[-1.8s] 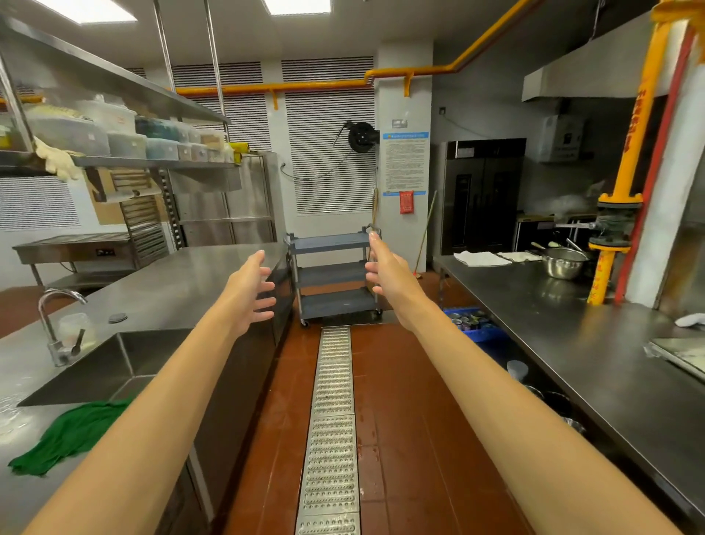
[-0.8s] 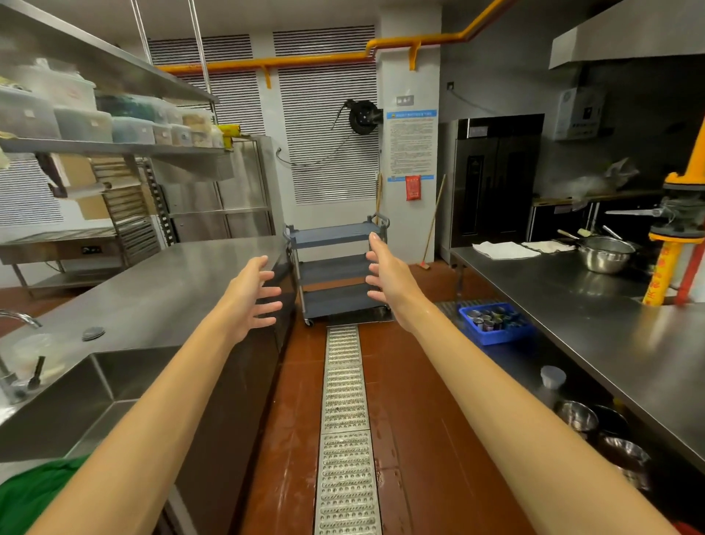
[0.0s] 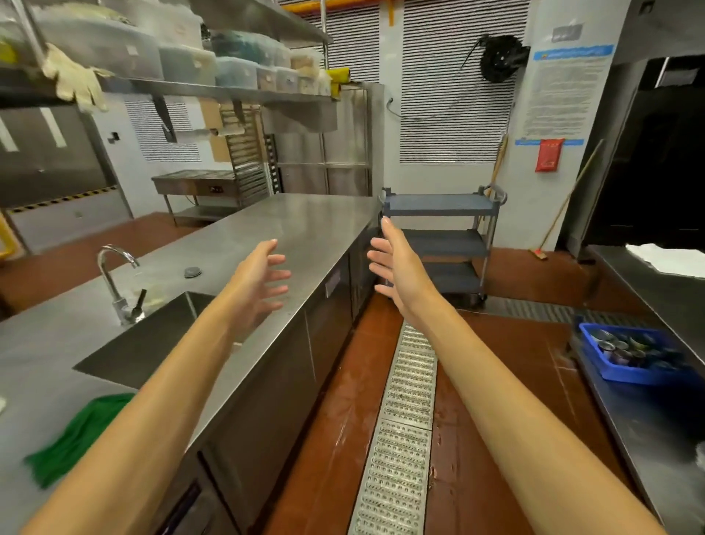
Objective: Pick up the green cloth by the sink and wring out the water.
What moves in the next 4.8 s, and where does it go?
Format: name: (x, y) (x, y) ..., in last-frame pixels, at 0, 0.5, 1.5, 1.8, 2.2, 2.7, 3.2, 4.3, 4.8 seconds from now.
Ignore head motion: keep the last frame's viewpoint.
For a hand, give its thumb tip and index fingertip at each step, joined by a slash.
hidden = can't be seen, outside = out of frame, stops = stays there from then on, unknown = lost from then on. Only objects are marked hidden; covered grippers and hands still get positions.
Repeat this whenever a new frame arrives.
green cloth: (77, 438) (77, 438) (77, 438) (77, 438) (77, 438) (77, 438) (103, 426) (102, 386) (128, 332)
left hand: (274, 244)/(289, 261) (210, 237)/(226, 253) (79, 246)/(99, 260) (70, 253)/(87, 267) (68, 279)/(86, 291) (81, 364)/(97, 374) (114, 421)/(112, 439) (130, 382)/(80, 402) (120, 338)/(116, 322)
right hand: (381, 223)/(370, 239) (296, 222)/(294, 236) (152, 236)/(152, 250) (131, 243)/(128, 259) (132, 268)/(128, 284) (129, 339)/(125, 353) (159, 405)/(151, 409) (99, 351)/(79, 347) (140, 308)/(130, 303)

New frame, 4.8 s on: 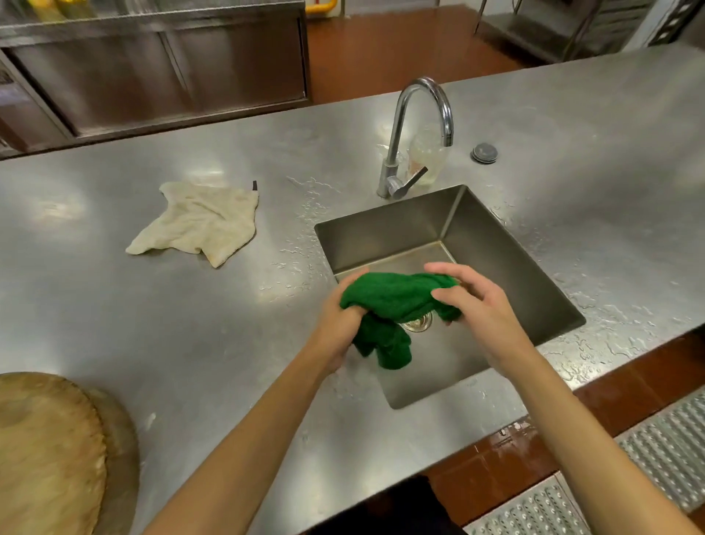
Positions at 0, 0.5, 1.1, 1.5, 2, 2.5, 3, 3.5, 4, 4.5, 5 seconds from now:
green cloth: (391, 303) (462, 279) (476, 214) (485, 188) (489, 187) (487, 187) (482, 206) (486, 198) (495, 197) (471, 209) (477, 201)
left hand: (376, 300)/(384, 274) (486, 252)/(459, 232) (482, 181)/(489, 192) (496, 157)/(498, 169) (494, 154)/(504, 176) (487, 164)/(480, 178) (486, 185)/(469, 193) (499, 165)/(494, 178) (507, 168)/(506, 178) (506, 181)/(463, 189) (504, 174)/(483, 188)
right hand: (432, 293)/(424, 270) (481, 219)/(443, 246) (496, 173)/(488, 186) (505, 146)/(491, 155) (507, 158)/(499, 169) (520, 158)/(514, 159) (512, 213)/(521, 163) (488, 217)/(499, 190) (499, 236)/(515, 225) (489, 239)/(487, 231) (486, 230)/(512, 172)

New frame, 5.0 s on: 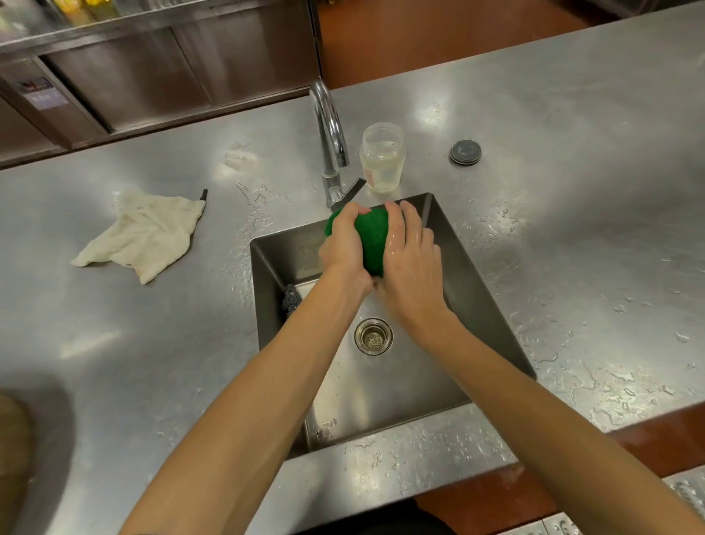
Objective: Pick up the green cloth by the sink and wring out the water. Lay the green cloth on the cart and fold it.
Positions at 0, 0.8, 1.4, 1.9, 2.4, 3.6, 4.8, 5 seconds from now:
green cloth: (371, 235) (382, 221) (362, 246) (379, 229) (382, 223) (359, 243) outside outside
left hand: (375, 212)/(370, 222) (394, 202)/(389, 188) (352, 226)/(364, 228) (374, 202)/(366, 191) (380, 199)/(389, 191) (360, 215)/(341, 198) outside outside
right hand: (375, 273)/(396, 206) (369, 273)/(379, 258) (375, 274)/(382, 220) (358, 254)/(380, 237) (354, 274)/(370, 263) (342, 261)/(355, 250) outside outside

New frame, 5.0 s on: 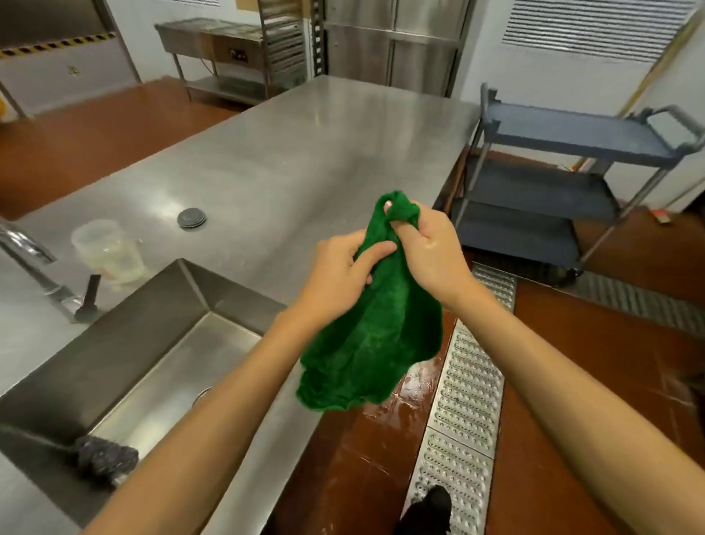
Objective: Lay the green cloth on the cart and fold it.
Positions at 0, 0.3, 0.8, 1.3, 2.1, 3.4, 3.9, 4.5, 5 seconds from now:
green cloth: (380, 314) (467, 299) (633, 233) (661, 212) (638, 157) (600, 99) (589, 69) (577, 63) (587, 15)
left hand: (390, 243)/(381, 263) (497, 210)/(463, 241) (670, 173)/(618, 206) (657, 153)/(647, 167) (629, 131)/(650, 107) (607, 75)/(585, 69) (578, 52)/(572, 45) (575, 25)/(563, 33) outside
right hand: (391, 213)/(390, 234) (496, 190)/(500, 215) (654, 162)/(649, 189) (688, 172)/(689, 178) (662, 142)/(654, 140) (619, 88)/(620, 81) (606, 56)/(610, 49) (602, 35)/(600, 38) outside

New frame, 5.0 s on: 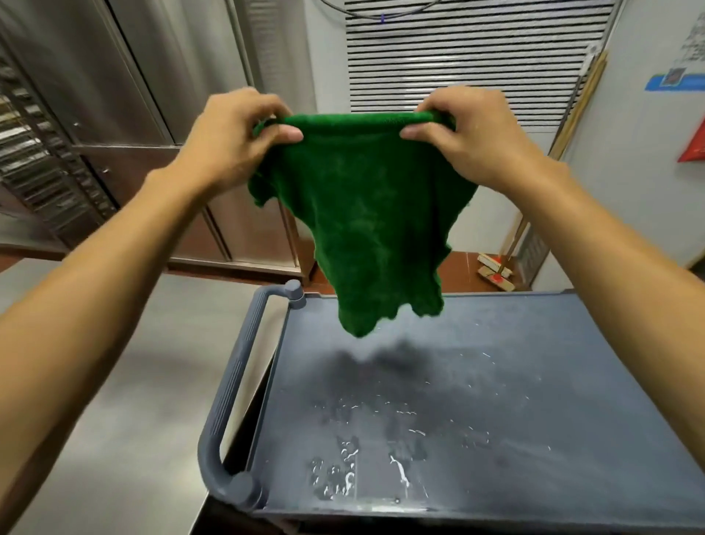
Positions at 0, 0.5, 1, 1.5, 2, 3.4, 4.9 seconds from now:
green cloth: (372, 210) (365, 325) (372, 333) (368, 333) (366, 329) (351, 442) (418, 373)
left hand: (299, 129)/(288, 122) (334, 336)/(312, 340) (330, 313)/(318, 295) (342, 384)/(341, 361) (332, 349)/(326, 356) (302, 476)/(296, 478) (371, 315)/(360, 323)
right hand: (404, 125)/(416, 127) (399, 358)/(398, 333) (394, 310)/(397, 294) (395, 373)/(391, 349) (406, 372)/(393, 353) (399, 482)/(394, 471) (473, 305)/(473, 310)

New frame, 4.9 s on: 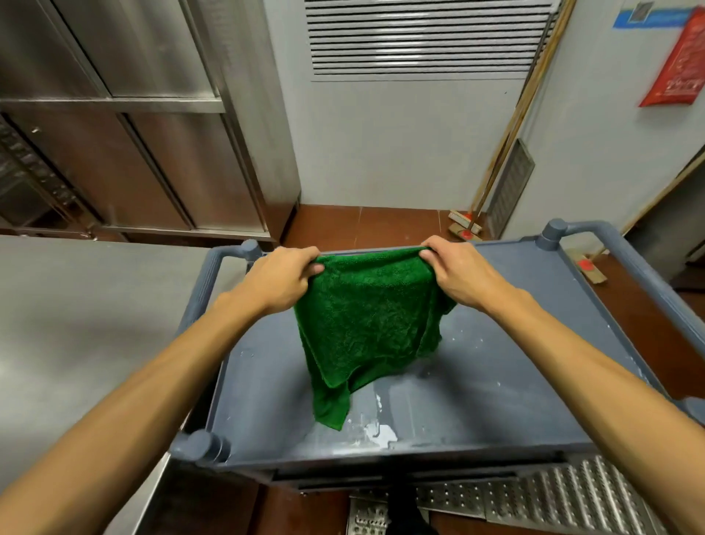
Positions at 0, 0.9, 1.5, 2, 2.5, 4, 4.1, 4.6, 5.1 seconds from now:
green cloth: (369, 320) (417, 266) (415, 290) (417, 322) (418, 364) (407, 351) (407, 353) (409, 329) (404, 254)
left hand: (319, 265)/(308, 274) (381, 257)/(375, 260) (384, 328)/(376, 328) (380, 374)/(372, 373) (381, 425)/(364, 428) (395, 379)/(380, 368) (391, 413)/(379, 376) (372, 342)/(368, 342) (360, 232)/(364, 227)
right hand: (423, 249)/(424, 255) (454, 256)/(451, 259) (461, 323)/(438, 306) (469, 373)/(442, 352) (477, 429)/(446, 405) (432, 390)/(435, 370) (441, 416)/(434, 378) (463, 347)/(448, 333) (463, 226)/(445, 220)

